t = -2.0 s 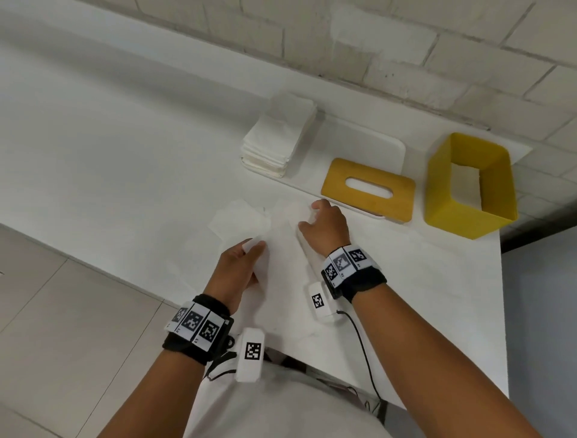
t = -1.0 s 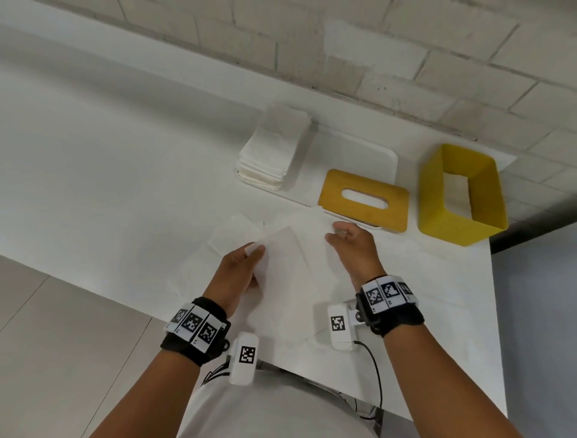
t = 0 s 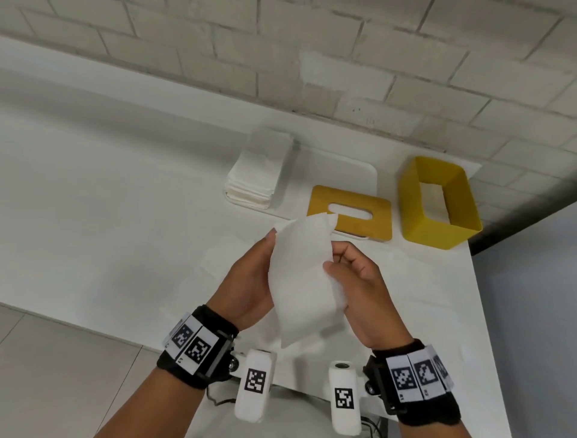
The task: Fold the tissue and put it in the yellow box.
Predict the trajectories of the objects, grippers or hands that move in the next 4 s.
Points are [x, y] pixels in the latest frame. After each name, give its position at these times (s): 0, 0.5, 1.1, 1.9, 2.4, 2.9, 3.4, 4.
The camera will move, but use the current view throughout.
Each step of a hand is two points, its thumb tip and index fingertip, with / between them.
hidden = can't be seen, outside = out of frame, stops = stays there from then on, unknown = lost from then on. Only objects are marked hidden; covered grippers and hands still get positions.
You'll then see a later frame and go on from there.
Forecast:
white paper tissues: [305, 278] [302, 281] [316, 253] [326, 271] [317, 262] [325, 264] [322, 265] [308, 269]
left hand: [281, 230]/[313, 230] [285, 246]/[297, 241] [305, 234]/[313, 234] [313, 243]/[312, 245] [301, 242]/[306, 245] [311, 237]/[317, 240] [308, 241]/[312, 247] [293, 243]/[294, 241]
right hand: [327, 264]/[316, 253] [326, 266]/[315, 251] [326, 264]/[326, 244] [378, 270]/[392, 261] [384, 268]/[390, 271] [470, 223]/[463, 217] [380, 249]/[382, 241] [332, 273]/[348, 255]

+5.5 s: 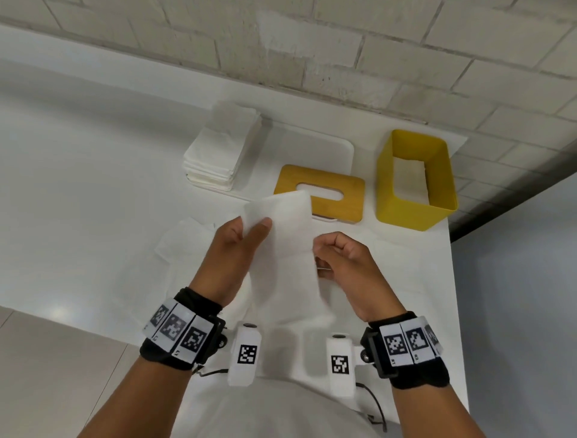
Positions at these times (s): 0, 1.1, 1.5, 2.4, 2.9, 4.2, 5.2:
white paper tissues: [284, 257] [200, 252] [232, 255] [285, 244] [283, 202] [286, 252] [304, 249]
left hand: [267, 220]/[280, 220] [179, 233]/[190, 238] [215, 227]/[225, 231] [272, 215]/[284, 217] [270, 207]/[288, 200] [270, 221]/[288, 224] [264, 260]/[260, 247]
right hand: [317, 247]/[312, 247] [348, 278]/[358, 285] [319, 266]/[324, 270] [369, 197]/[359, 189] [295, 232]/[283, 215] [312, 225]/[307, 203] [340, 254]/[342, 246]

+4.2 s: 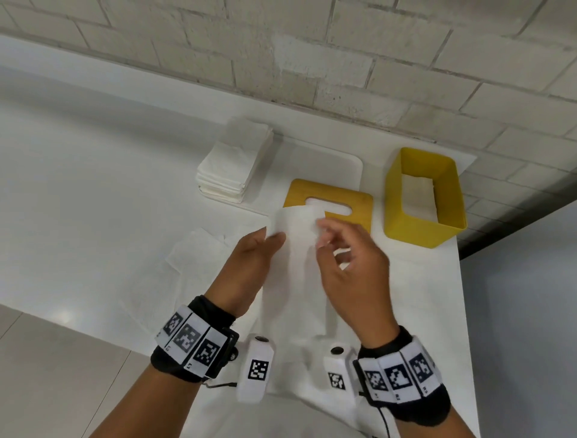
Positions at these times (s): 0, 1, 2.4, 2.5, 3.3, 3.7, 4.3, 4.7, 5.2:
white paper tissues: [296, 266] [312, 263] [321, 264] [322, 265] [336, 266] [341, 238] [330, 225] [330, 235] [320, 216]
left hand: [280, 236]/[299, 239] [272, 273]/[269, 260] [285, 258]/[299, 235] [282, 258]/[298, 242] [322, 259]/[329, 231] [322, 235]/[325, 237] [310, 232]/[315, 223] [310, 241]/[312, 238] [313, 228]/[320, 219]
right hand: [322, 241]/[318, 219] [348, 270]/[350, 262] [349, 265]/[352, 259] [352, 258]/[351, 257] [356, 269]/[354, 260] [359, 253]/[365, 237] [349, 228]/[344, 214] [346, 240]/[340, 233] [355, 253]/[354, 237]

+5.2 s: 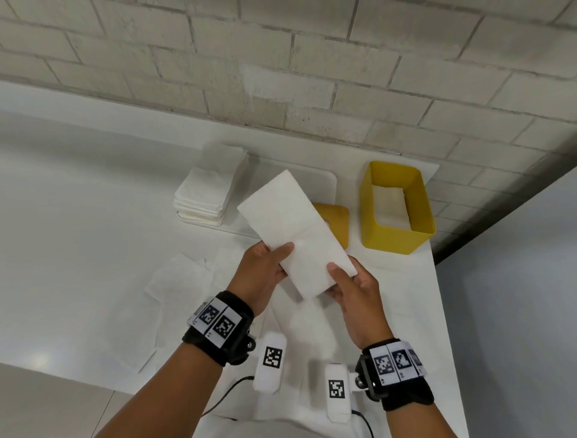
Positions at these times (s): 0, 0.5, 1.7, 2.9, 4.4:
white paper tissues: [296, 233] [395, 220] [392, 200] [374, 211] [374, 211]
white paper tissues: hidden hidden hidden [238, 295] [244, 264]
left hand: [290, 246]/[297, 236] [258, 264]/[265, 257] [238, 297]/[248, 284] [212, 330]/[219, 317] [228, 261]/[219, 238]
right hand: [332, 266]/[330, 250] [401, 252]/[404, 241] [403, 198]/[404, 199] [255, 276]/[277, 257] [268, 236]/[264, 228]

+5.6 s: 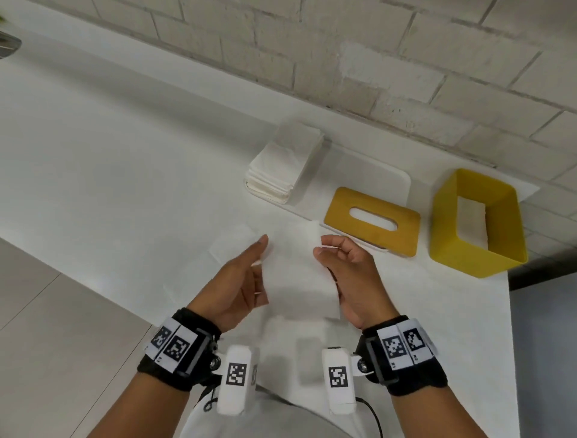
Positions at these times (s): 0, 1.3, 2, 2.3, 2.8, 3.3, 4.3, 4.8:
white paper tissues: [298, 269] [252, 281] [297, 273] [300, 278] [299, 278] [224, 293] [267, 274] [296, 276]
left hand: [272, 240]/[290, 249] [237, 248]/[253, 246] [266, 238]/[296, 238] [288, 259]/[303, 253] [280, 260]/[298, 261] [204, 260]/[219, 259] [250, 245]/[267, 241] [268, 245]/[298, 241]
right hand: [315, 252]/[318, 242] [363, 217]/[362, 217] [326, 238]/[320, 244] [327, 241]/[319, 249] [329, 242]/[320, 250] [306, 262]/[321, 249] [326, 237]/[325, 239] [323, 246]/[326, 243]

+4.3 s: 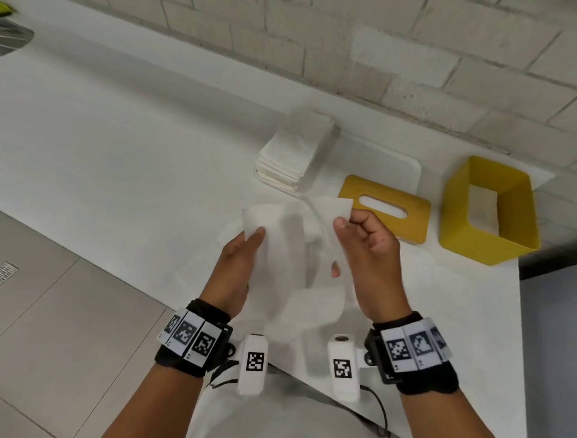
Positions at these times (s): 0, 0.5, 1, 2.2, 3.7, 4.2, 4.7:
white paper tissues: [279, 257] [308, 258] [252, 266] [246, 265] [348, 265] [357, 263] [363, 254]
left hand: [263, 229]/[279, 226] [281, 227]/[310, 224] [225, 234]/[238, 234] [227, 241]/[243, 245] [323, 223]/[343, 228] [346, 228]/[361, 234] [352, 243]/[344, 256]
right hand: [338, 221]/[336, 223] [334, 229]/[337, 227] [314, 283]/[312, 270] [328, 261]/[334, 270] [352, 256]/[381, 214] [356, 252]/[404, 199] [364, 257]/[372, 218]

